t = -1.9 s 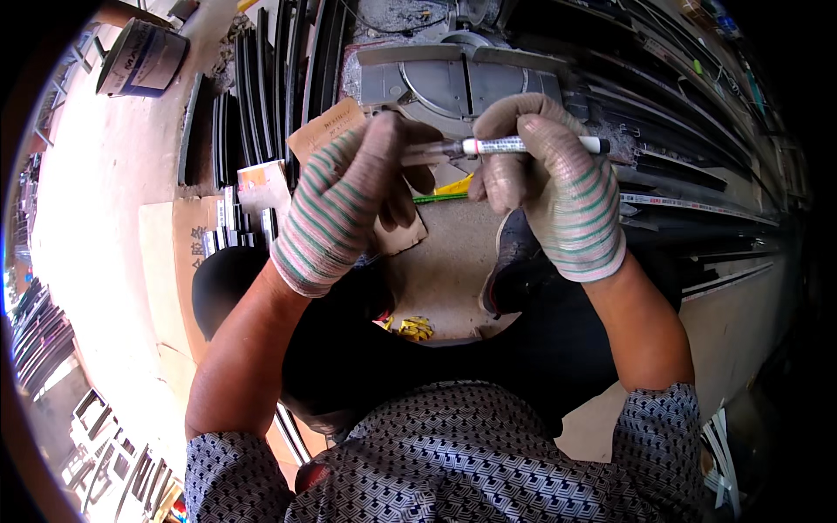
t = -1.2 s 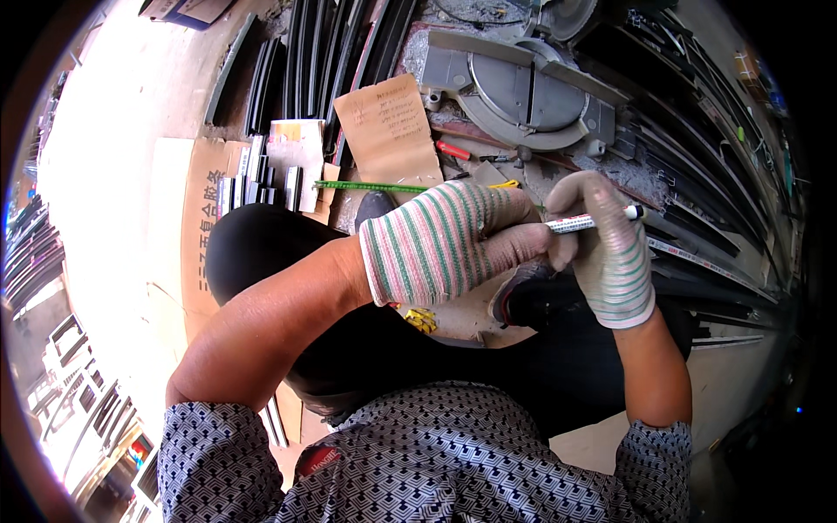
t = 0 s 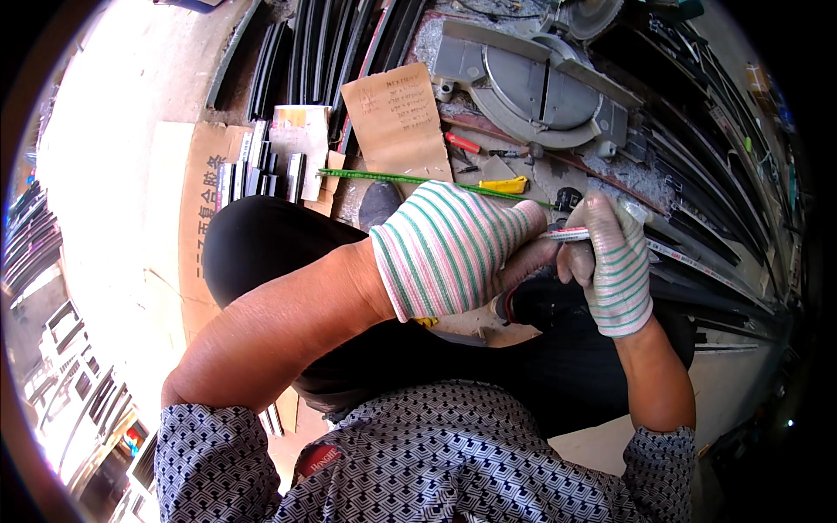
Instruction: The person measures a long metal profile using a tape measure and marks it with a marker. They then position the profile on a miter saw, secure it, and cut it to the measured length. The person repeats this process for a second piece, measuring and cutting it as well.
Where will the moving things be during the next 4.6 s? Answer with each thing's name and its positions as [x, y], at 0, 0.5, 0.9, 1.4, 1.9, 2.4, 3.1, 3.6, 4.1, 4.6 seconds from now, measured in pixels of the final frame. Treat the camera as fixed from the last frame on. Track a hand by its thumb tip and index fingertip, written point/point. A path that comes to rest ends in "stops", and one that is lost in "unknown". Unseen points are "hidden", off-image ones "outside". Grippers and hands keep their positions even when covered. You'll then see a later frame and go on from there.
white marker pen: [570, 234] [571, 211] [535, 188] [533, 146] [562, 89] [756, 169] [576, 212] [524, 225] [530, 209] [530, 209]
left hand: [536, 250]/[518, 239] [543, 189]/[526, 167] [521, 153]/[505, 174] [499, 127]/[482, 163] [477, 73]/[498, 108] [421, 31]/[443, 64] [308, 24]/[311, 45] [340, 17]/[338, 41] [321, 17]/[322, 40] [356, 22]/[352, 46]
right hand: [595, 190]/[578, 239] [598, 165]/[564, 192] [586, 146]/[561, 169] [603, 114]/[577, 137] [663, 84]/[640, 99] [780, 193]/[762, 184] [544, 225]/[536, 230] [541, 219]/[534, 228] [561, 210]/[551, 219] [580, 204]/[571, 211]

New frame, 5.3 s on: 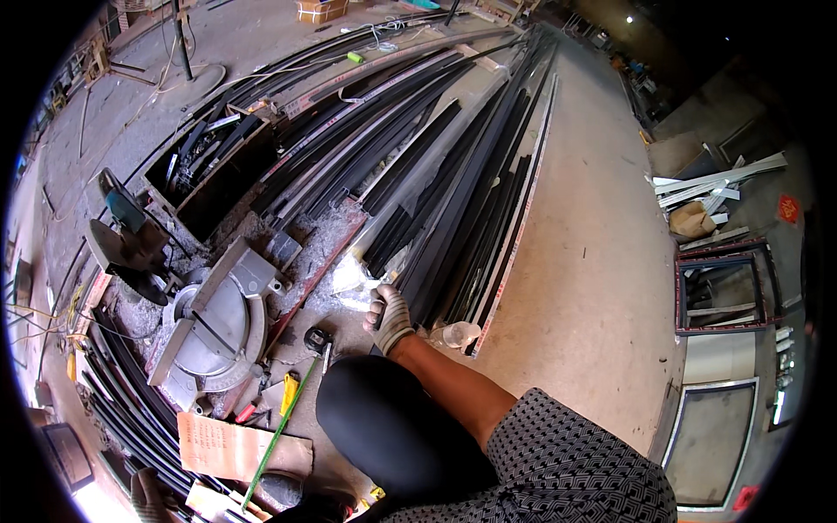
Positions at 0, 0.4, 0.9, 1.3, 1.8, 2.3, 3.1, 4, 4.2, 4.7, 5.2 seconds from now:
long metal profile with printed white film: [455, 177] [476, 182] [463, 213] [466, 206] [457, 214] [398, 341] [246, 405] [168, 509] [156, 493] [184, 479] [235, 446]
left hand: [141, 470]/[152, 467] [149, 473]/[157, 469] [148, 470]/[160, 473] [151, 469]/[163, 475] [163, 471]/[173, 476] [179, 474]/[187, 477] [213, 470]/[208, 436] [130, 479]/[144, 467] [114, 504]/[127, 499] [153, 504]/[162, 504] [206, 505]/[215, 502]
right hand: [380, 286]/[376, 297] [399, 281]/[395, 292] [377, 279]/[375, 291] [377, 275]/[373, 281] [349, 256]/[344, 263] [250, 347]/[239, 334] [223, 377]/[215, 365] [235, 329]/[230, 354] [274, 285]/[253, 311] [273, 307]/[269, 290] [349, 324]/[311, 302]

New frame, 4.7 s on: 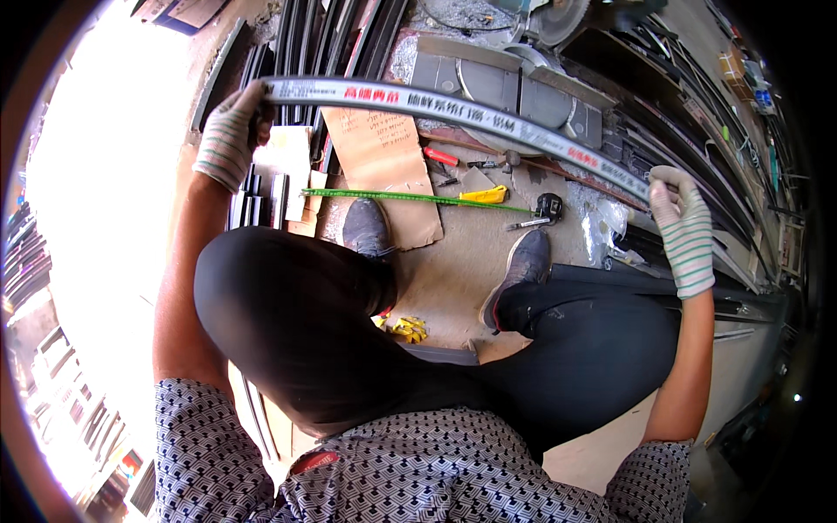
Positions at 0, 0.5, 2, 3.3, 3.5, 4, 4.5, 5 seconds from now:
long metal profile with printed white film: [504, 124] [452, 177] [445, 102] [456, 88] stops
tape measure with green blade: [429, 199] [429, 199] [429, 199] [414, 208] [417, 209] [411, 203] stops
left hand: [261, 82]/[268, 94] [282, 150]/[293, 159] [299, 89]/[303, 105] [287, 113]/[293, 113] [293, 144]/[300, 143] [336, 186]/[337, 172] [344, 199]/[344, 183] [347, 204]/[347, 190]
right hand: [652, 187]/[653, 174] [584, 235]/[586, 190] [585, 145]/[581, 123] [551, 229]/[552, 197] [555, 230]/[554, 197] [554, 233]/[551, 202] [550, 237]/[550, 212] [546, 237]/[551, 219]

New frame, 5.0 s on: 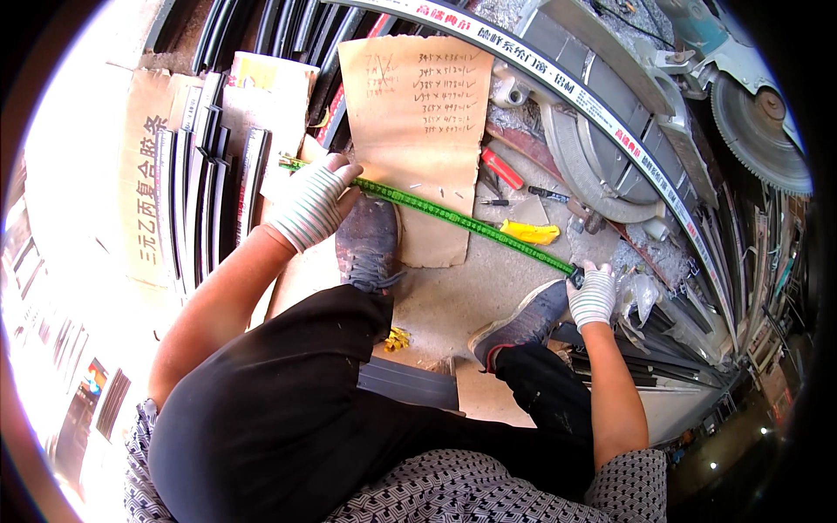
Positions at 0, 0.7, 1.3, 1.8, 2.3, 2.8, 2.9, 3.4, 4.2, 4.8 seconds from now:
left hand: [353, 192]/[357, 170] [364, 213]/[370, 192] stops
right hand: [573, 284]/[586, 267] [556, 294]/[570, 273] stops

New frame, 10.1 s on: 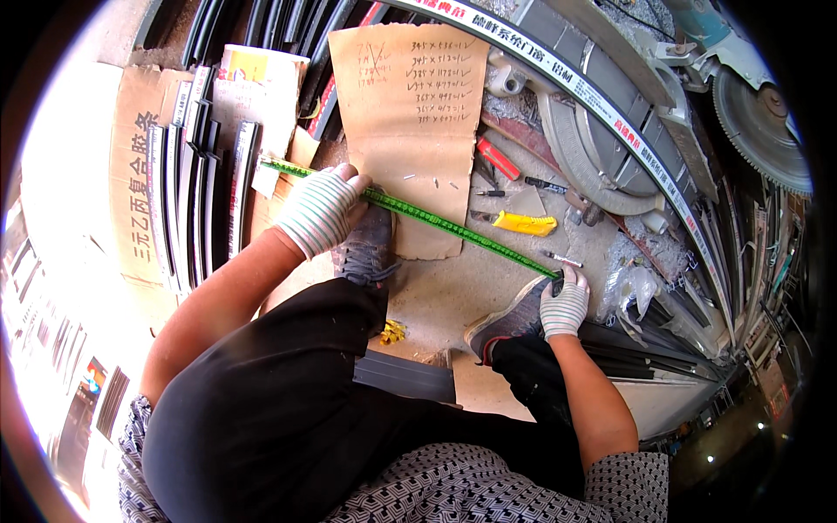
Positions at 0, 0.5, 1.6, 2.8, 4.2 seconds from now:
long metal profile with printed white film: [565, 76] [565, 76] [574, 84] [646, 274] [644, 337]
tape measure with green blade: [422, 216] [423, 216] [433, 203] [462, 190] [462, 190]
left hand: [359, 204]/[364, 183] [360, 204]/[365, 184] [367, 200]/[372, 177] [333, 154]/[364, 103] [520, 268]/[529, 250]
right hand: [552, 285]/[567, 265] [554, 287]/[566, 265] [604, 141]/[630, 106] [596, 268]/[604, 234] [625, 327]/[630, 318]

